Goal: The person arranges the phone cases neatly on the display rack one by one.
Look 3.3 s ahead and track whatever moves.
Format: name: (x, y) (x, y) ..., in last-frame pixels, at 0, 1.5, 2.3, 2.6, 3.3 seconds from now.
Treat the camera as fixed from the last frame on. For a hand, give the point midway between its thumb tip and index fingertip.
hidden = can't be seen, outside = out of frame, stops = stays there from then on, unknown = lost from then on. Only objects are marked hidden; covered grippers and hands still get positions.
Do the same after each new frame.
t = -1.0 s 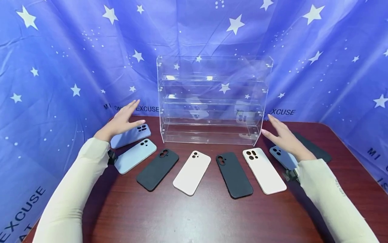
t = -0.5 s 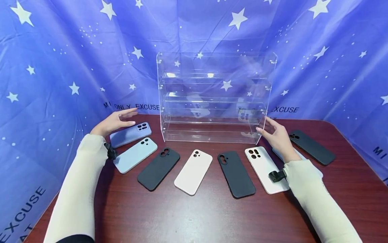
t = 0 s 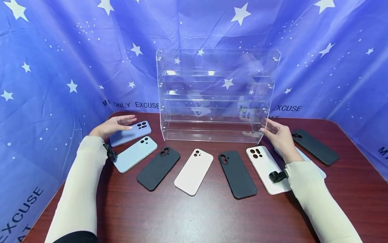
lavender phone case: (130, 134) (132, 132) (126, 98) (152, 72) (217, 29)
left hand: (134, 122) (138, 127) (132, 91) (151, 63) (206, 18)

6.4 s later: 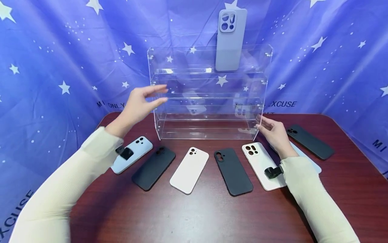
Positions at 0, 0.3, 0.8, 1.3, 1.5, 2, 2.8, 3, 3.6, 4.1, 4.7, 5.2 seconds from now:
light blue phone case: (134, 153) (134, 153) (134, 153) (131, 154) (131, 154) (132, 154) (125, 155) (124, 155) (129, 125) (147, 77) (164, 22) (171, 14)
left hand: (169, 92) (151, 118) (139, 138) (140, 143) (142, 145) (142, 146) (132, 139) (131, 138) (130, 105) (141, 54) outside outside

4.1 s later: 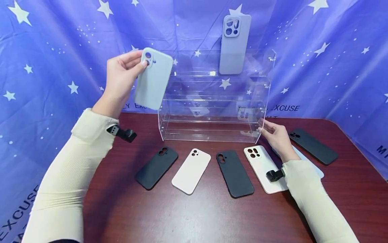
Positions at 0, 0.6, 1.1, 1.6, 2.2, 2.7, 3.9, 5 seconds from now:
light blue phone case: (153, 79) (171, 26) (178, 18) (183, 37) (187, 47) stops
left hand: (148, 57) (155, 4) (160, 0) (172, 19) (179, 29) (162, 27) (170, 154) (169, 157)

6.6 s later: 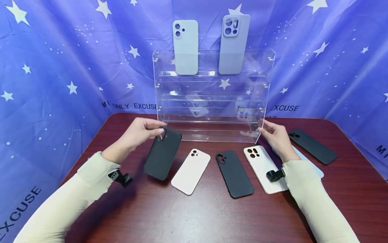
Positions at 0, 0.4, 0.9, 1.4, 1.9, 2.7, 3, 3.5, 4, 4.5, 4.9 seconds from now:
black phone case: (162, 154) (176, 121) (189, 79) (212, 52) (218, 54) (230, 70) (231, 75) stops
left hand: (166, 128) (170, 96) (173, 56) (192, 33) (201, 36) (223, 49) (225, 52) (227, 52) (226, 53) (211, 81) (196, 122)

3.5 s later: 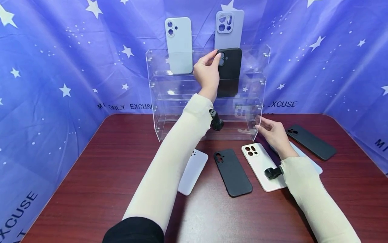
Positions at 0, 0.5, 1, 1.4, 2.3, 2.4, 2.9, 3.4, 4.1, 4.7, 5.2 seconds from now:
pale pink phone case: (191, 173) (191, 173) (191, 173) (191, 173) (191, 173) (191, 173) (188, 173) (188, 173) (188, 174) (185, 177) (183, 165)
left hand: (221, 49) (221, 50) (205, 79) (192, 121) (194, 151) (195, 153) (198, 158) (199, 162) (200, 162) (194, 154) (190, 142)

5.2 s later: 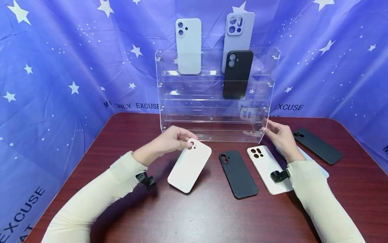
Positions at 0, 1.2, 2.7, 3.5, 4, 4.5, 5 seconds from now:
pale pink phone case: (190, 165) (181, 54) (189, 74) stops
left hand: (197, 143) (166, 32) (181, 51) (182, 52) (178, 55) (167, 82) (157, 110)

